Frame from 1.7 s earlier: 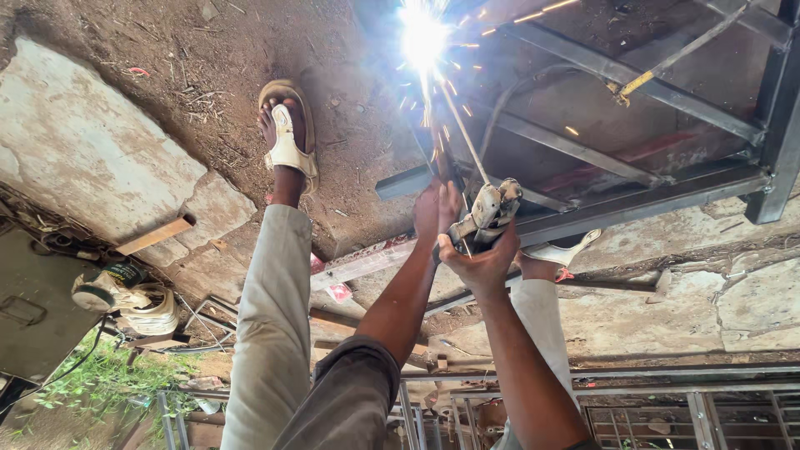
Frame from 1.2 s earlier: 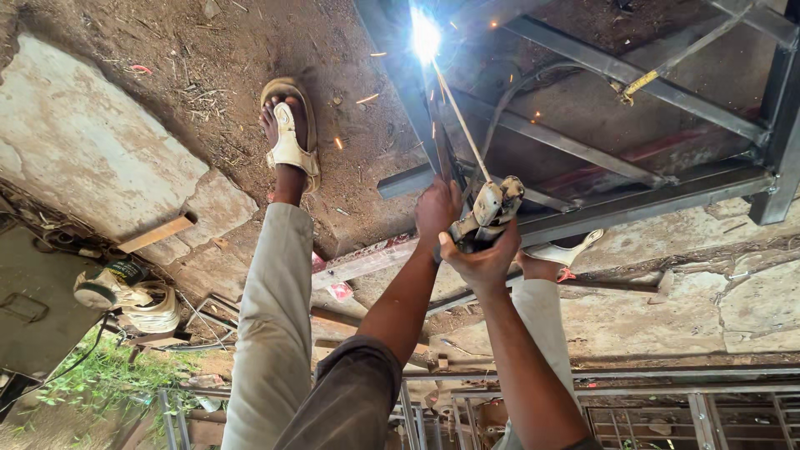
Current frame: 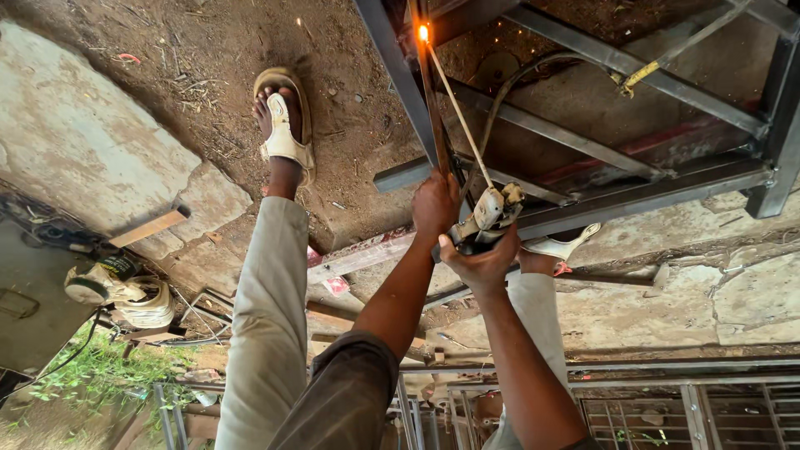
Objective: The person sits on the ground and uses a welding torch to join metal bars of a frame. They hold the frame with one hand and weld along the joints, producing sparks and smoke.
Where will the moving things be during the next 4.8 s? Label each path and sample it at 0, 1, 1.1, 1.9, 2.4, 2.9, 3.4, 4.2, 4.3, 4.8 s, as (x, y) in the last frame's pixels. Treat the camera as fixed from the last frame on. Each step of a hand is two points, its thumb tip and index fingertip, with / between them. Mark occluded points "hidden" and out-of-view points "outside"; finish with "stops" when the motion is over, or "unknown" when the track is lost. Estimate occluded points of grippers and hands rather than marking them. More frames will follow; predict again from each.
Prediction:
welding electrode holder with rod: (490, 215) (486, 211) (485, 211) (487, 207) (486, 206) (510, 247) (495, 239) (487, 234) (494, 242) (489, 233)
right hand: (445, 241)/(484, 211) (442, 237)/(480, 202) (441, 238)/(479, 205) (441, 235)/(477, 207) (438, 234)/(476, 201) (457, 264)/(496, 237) (451, 263)/(484, 235) (446, 260)/(481, 230) stops

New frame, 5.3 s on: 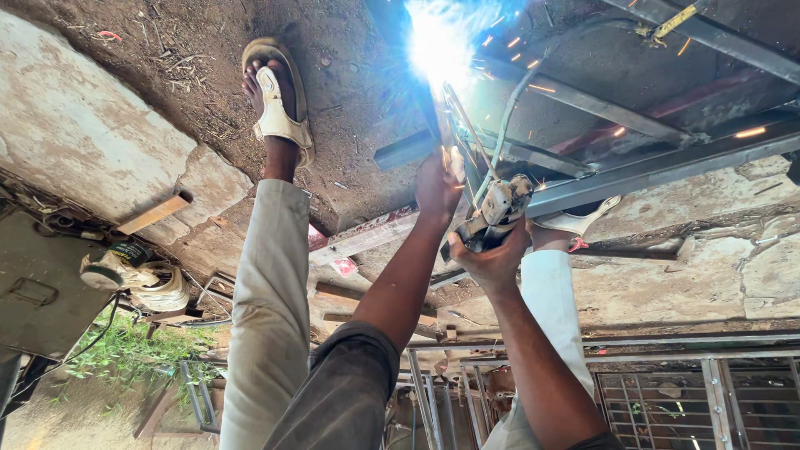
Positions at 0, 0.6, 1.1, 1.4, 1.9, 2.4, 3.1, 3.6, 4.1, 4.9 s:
welding electrode holder with rod: (499, 207) (498, 206) (500, 207) (496, 201) (496, 204) (500, 202) (498, 199) (499, 193) (544, 210) (549, 35)
left hand: (463, 170)/(446, 151) (456, 149)/(449, 154) (455, 150)/(444, 153) (456, 162)/(443, 152) (454, 154)/(446, 155) (455, 150)/(441, 149) (458, 153)/(450, 163) (456, 150)/(455, 147) (458, 153)/(448, 155) (456, 165)/(454, 161)
right hand: (454, 237)/(495, 201) (453, 236)/(497, 197) (455, 236)/(498, 199) (451, 232)/(495, 192) (450, 235)/(487, 197) (453, 234)/(493, 199) (453, 228)/(490, 197) (455, 226)/(495, 191) (487, 228)/(530, 202) (475, 102)/(536, 45)

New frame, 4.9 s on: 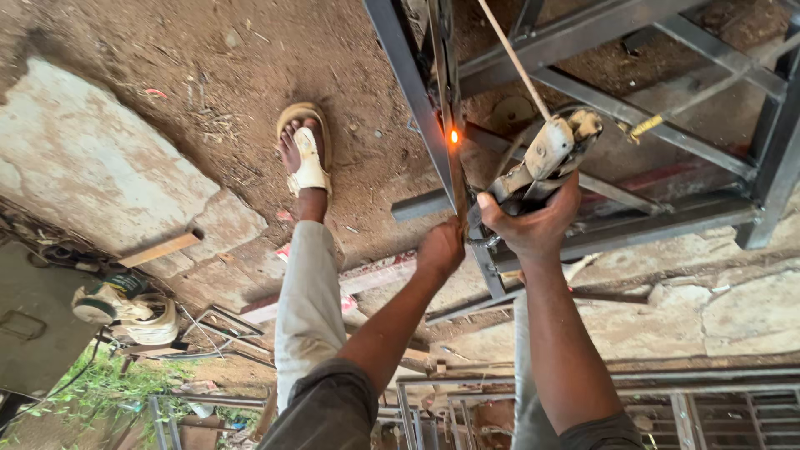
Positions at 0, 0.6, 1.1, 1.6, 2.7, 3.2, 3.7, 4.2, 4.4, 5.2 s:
welding electrode holder with rod: (548, 155) (536, 105) (515, 98) (511, 81) (519, 76) (519, 76) (517, 71) (523, 72) (546, 90) outside
left hand: (458, 234)/(456, 229) (459, 235)/(452, 239) (461, 235)/(454, 242) (465, 234)/(458, 241) (465, 234)/(458, 233) (468, 235)/(461, 240) (469, 235)/(461, 229) (467, 231)/(461, 246) (464, 226)/(459, 241) (469, 232)/(465, 241)
right hand: (487, 202)/(537, 159) (476, 155)/(530, 96) (456, 154)/(506, 97) (454, 140)/(503, 85) (458, 135)/(508, 80) (458, 136)/(504, 79) (457, 134)/(506, 77) (459, 138)/(521, 89) (468, 149)/(531, 97) (471, 46)/outside

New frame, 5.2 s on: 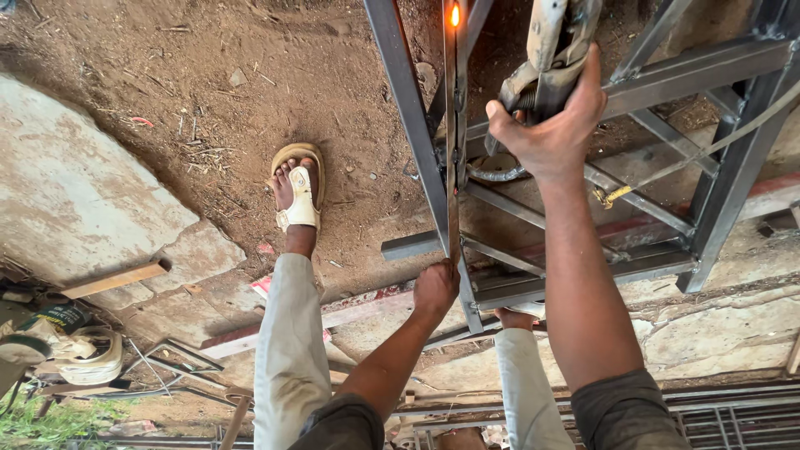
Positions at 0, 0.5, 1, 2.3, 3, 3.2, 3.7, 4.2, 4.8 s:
welding electrode holder with rod: (551, 50) (536, 47) (537, 46) (538, 50) (531, 51) (538, 54) (534, 57) (527, 52) (525, 48)
right hand: (491, 109)/(573, 35) (480, 101)/(551, 35) (483, 98)/(531, 43) (482, 101)/(538, 40) (480, 96)/(528, 45) (480, 105)/(541, 38) (483, 102)/(528, 54) (483, 98)/(536, 44) (477, 95)/(530, 40)

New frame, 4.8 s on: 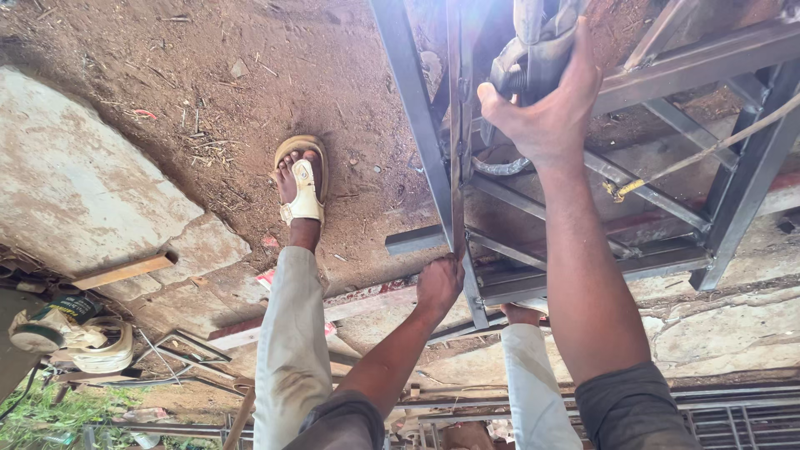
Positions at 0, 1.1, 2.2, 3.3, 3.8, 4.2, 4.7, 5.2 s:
welding electrode holder with rod: (538, 41) (605, 375) (611, 67) (599, 72) (596, 58) (596, 58) (595, 56) (604, 55)
left hand: (461, 264)/(455, 268) (452, 266)/(446, 264) (468, 290)/(462, 297) (471, 290)/(465, 300) stops
right hand: (486, 89)/(543, 34) (569, 387)/(607, 366) (540, 120)/(603, 68) (530, 121)/(601, 57) (527, 116)/(621, 52) (531, 118)/(632, 60) (531, 112)/(613, 55) (539, 116)/(615, 55)

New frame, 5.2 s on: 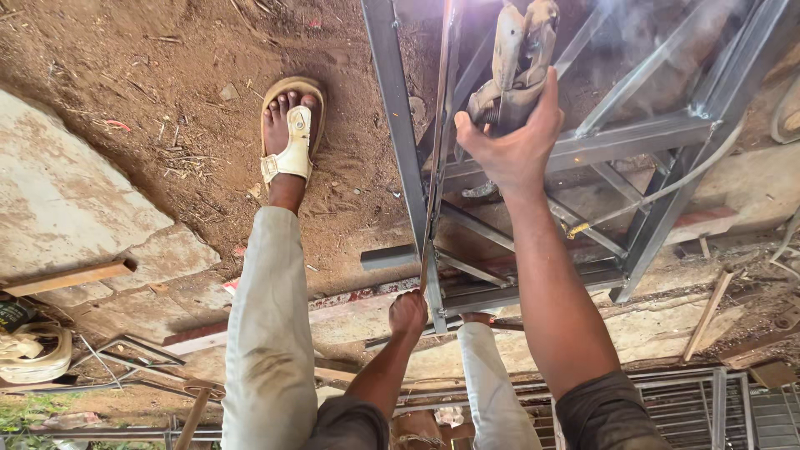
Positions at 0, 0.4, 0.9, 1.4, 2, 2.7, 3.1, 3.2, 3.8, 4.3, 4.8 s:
welding electrode holder with rod: (518, 65) (516, 68) (529, 76) (519, 77) (529, 79) (513, 71) (516, 77) (537, 84) (546, 5) outside outside
right hand: (463, 120)/(528, 66) (464, 123)/(546, 72) (462, 128)/(524, 74) (465, 126)/(546, 78) (470, 125)/(533, 69) (460, 121)/(530, 68) (459, 122)/(522, 74) (464, 122)/(529, 71) (493, 30)/outside (487, 21)/outside (490, 22)/outside

